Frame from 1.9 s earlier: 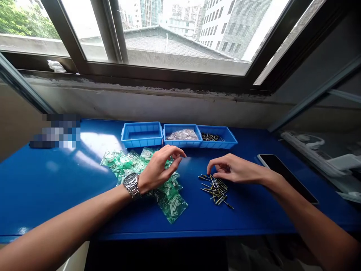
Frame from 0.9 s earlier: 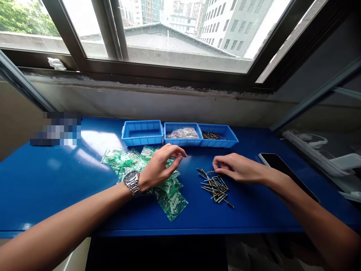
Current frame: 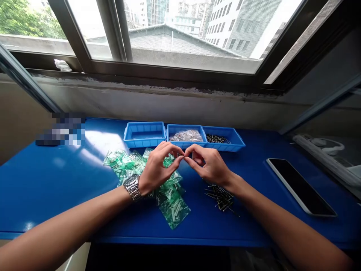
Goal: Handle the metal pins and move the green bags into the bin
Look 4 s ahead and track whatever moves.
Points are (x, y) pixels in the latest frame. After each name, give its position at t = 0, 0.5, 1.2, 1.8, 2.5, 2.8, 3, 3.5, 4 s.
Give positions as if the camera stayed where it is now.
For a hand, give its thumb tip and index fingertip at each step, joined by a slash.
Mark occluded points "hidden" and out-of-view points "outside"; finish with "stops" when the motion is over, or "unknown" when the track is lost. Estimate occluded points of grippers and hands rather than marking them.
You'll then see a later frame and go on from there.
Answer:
left hand: (183, 156)/(184, 155) (186, 162)/(187, 162) (185, 158)/(185, 157) (185, 160)/(185, 158) (187, 165)/(188, 164) (185, 159)/(185, 158) (186, 161)/(186, 160) (188, 165)/(188, 164) (185, 161)/(185, 160)

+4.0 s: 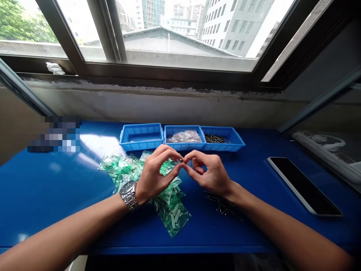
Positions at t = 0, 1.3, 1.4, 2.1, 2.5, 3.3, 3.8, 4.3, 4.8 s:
metal pin: (183, 162) (213, 139) hidden hidden hidden hidden hidden hidden hidden
metal pin: hidden hidden hidden (210, 182) (193, 166) (186, 165) (185, 164) (186, 166) (184, 164)
right hand: (184, 167)/(185, 165) (215, 140)/(217, 141) (214, 143)/(215, 145) (214, 184)/(219, 187) (198, 171)/(199, 171) (189, 166)/(188, 164) (187, 167)/(187, 165) stops

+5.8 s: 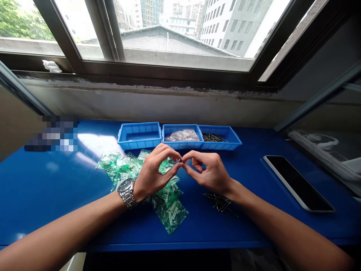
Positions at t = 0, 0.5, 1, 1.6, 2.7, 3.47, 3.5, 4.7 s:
left hand: (183, 163)/(182, 161) (184, 166)/(184, 166) (182, 164)/(183, 162) (184, 167)/(185, 167) (176, 158)/(182, 159) (182, 163)/(183, 157) stops
right hand: (183, 165)/(182, 164) (186, 167)/(186, 166) (184, 167)/(183, 165) (186, 167)/(187, 166) (208, 171)/(208, 170) (190, 166)/(192, 167) (188, 165)/(190, 166) (184, 163)/(185, 161)

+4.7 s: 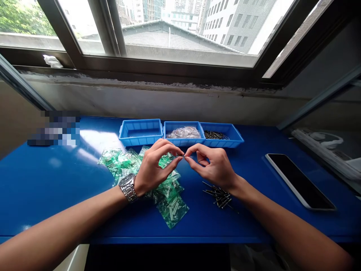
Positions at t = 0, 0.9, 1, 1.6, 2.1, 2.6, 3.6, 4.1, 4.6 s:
metal pin: (184, 157) (185, 157) (184, 158) (185, 162) (183, 158) (185, 162) (185, 162) (196, 141) (208, 134)
left hand: (183, 158)/(183, 155) (184, 158)/(184, 156) (184, 158)/(184, 156) (186, 163)/(186, 163) (184, 160)/(185, 157) (186, 164)/(186, 163) (186, 164)/(185, 164) (173, 148)/(178, 148) (172, 159)/(173, 153)
right hand: (186, 159)/(187, 157) (188, 159)/(188, 158) (186, 160)/(185, 159) (187, 164)/(187, 162) (185, 162)/(185, 160) (186, 164)/(187, 163) (186, 164)/(187, 162) (199, 145)/(199, 146) (209, 135)/(210, 137)

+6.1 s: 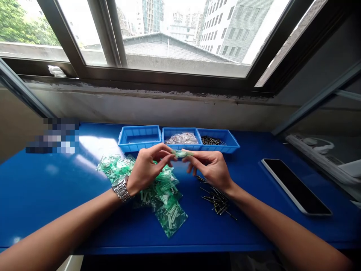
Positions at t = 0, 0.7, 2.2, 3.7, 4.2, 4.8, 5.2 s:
small green bag of parts: (180, 154) (181, 157) (142, 141) stops
left hand: (177, 157)/(176, 155) (179, 157)/(173, 162) (150, 135)/(147, 135) (177, 154)/(174, 157) (172, 154)/(175, 149) (175, 157)/(172, 160) (177, 158)/(171, 162)
right hand: (187, 159)/(181, 151) (187, 159)/(186, 166) (187, 163)/(182, 169) (189, 155)/(186, 157) (190, 156)/(184, 145) (189, 158)/(186, 159) (189, 155)/(186, 157)

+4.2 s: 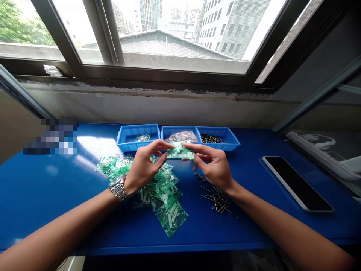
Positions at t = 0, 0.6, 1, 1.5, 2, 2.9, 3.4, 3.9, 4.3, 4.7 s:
small green bag of parts: (180, 152) (180, 154) (180, 154) (180, 160) (136, 140) stops
small green bag of parts: hidden hidden hidden hidden hidden hidden hidden (163, 169) (162, 167) (175, 160)
left hand: (171, 153)/(175, 148) (174, 156)/(171, 159) (176, 157)/(171, 161) (172, 154)/(167, 160) (141, 129)/(136, 129) (162, 149)/(163, 151) (166, 152)/(165, 155) (169, 176)/(169, 165) (168, 162)/(169, 163) (175, 153)/(174, 147)
right hand: (190, 155)/(183, 144) (188, 156)/(185, 158) (189, 154)/(185, 156) (188, 158)/(188, 169) (185, 161)/(184, 169) (178, 181)/(166, 176) (176, 182)/(166, 175) (183, 167)/(175, 167) (184, 165)/(176, 164) (183, 159)/(181, 162)

